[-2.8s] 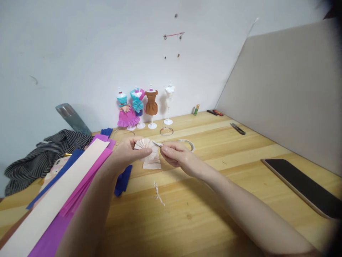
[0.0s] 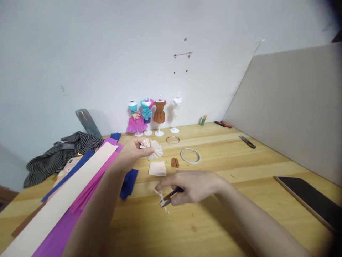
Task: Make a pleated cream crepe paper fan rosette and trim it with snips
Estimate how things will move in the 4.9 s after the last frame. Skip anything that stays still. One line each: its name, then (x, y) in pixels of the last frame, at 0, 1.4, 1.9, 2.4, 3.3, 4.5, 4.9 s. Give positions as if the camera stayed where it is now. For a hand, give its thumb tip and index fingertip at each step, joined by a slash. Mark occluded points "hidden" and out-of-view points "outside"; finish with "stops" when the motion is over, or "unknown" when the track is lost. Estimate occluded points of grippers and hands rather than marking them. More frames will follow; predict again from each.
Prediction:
pleated cream crepe paper rosette: (152, 148) (167, 162) (169, 164) (166, 153) (154, 144) (158, 146) (160, 147)
blue-handled thread snips: (170, 196) (184, 150) (182, 149) (180, 149) (176, 150) (182, 146) (181, 147)
left hand: (156, 151)/(154, 150) (176, 167)/(173, 147) (172, 160)/(170, 160) (168, 153)/(164, 148) (159, 142)/(158, 140) (163, 145)/(161, 140) (167, 147)/(163, 142)
right hand: (173, 206)/(158, 198) (172, 156)/(179, 159) (171, 155)/(176, 159) (169, 155)/(172, 158) (167, 153)/(169, 157) (173, 150)/(174, 153) (170, 149)/(175, 155)

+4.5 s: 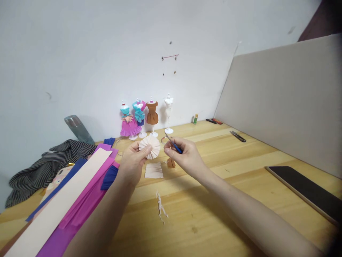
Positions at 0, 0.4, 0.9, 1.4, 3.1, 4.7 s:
blue-handled thread snips: (174, 144) (173, 146) (162, 155) (163, 157) hidden (162, 154)
left hand: (155, 145)/(153, 141) (159, 147)/(156, 142) (150, 141)/(149, 139) (153, 143)/(152, 142) stops
right hand: (165, 149)/(167, 152) (163, 149)/(168, 154) (163, 151)/(157, 159) (163, 153)/(157, 161) unknown

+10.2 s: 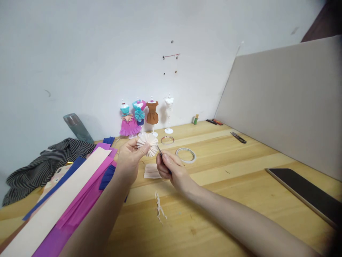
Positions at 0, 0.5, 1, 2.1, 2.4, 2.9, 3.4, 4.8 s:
pleated cream crepe paper rosette: (148, 145) (146, 143) (147, 144) (147, 144) (151, 148) (159, 149) (162, 149) (151, 150)
blue-handled thread snips: (162, 156) (162, 154) (162, 154) (165, 149) (173, 141) (173, 142) (174, 139) (170, 144)
left hand: (153, 144)/(150, 141) (151, 144)/(147, 138) (153, 144)/(149, 141) (153, 143)/(152, 139) (157, 148)/(154, 140) (153, 153)/(161, 149) (156, 155)/(166, 150) (156, 148)/(157, 145)
right hand: (163, 153)/(161, 166) (162, 153)/(160, 164) (162, 153)/(160, 165) (167, 146)/(160, 152) (165, 146)/(163, 144) (167, 142)/(171, 153) (164, 149)/(177, 152) (162, 148)/(166, 153)

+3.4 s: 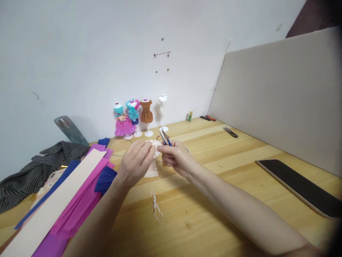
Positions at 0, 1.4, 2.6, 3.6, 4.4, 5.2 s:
pleated cream crepe paper rosette: (155, 148) (144, 149) (138, 145) (141, 148) (141, 147) (135, 144)
blue-handled thread snips: (166, 138) (163, 143) (155, 155) stops
left hand: (150, 154)/(158, 149) (148, 147)/(150, 144) (144, 141)/(146, 144) (147, 144)/(147, 143) (146, 143)/(146, 142) (141, 140)/(141, 139)
right hand: (156, 148)/(169, 151) (154, 147)/(158, 152) (154, 150)/(150, 161) (155, 151)/(155, 165) (154, 151)/(156, 165) (153, 152)/(154, 167)

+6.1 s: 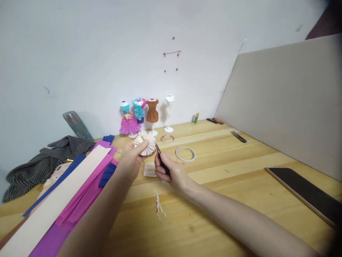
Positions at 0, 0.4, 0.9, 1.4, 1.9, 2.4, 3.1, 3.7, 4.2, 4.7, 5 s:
left hand: (150, 140)/(152, 140) (152, 141)/(153, 143) (153, 142)/(155, 144) (152, 141)/(153, 144) (151, 140)/(151, 142) (153, 142)/(154, 142) (155, 144)/(155, 147) (155, 145)/(154, 146) stops

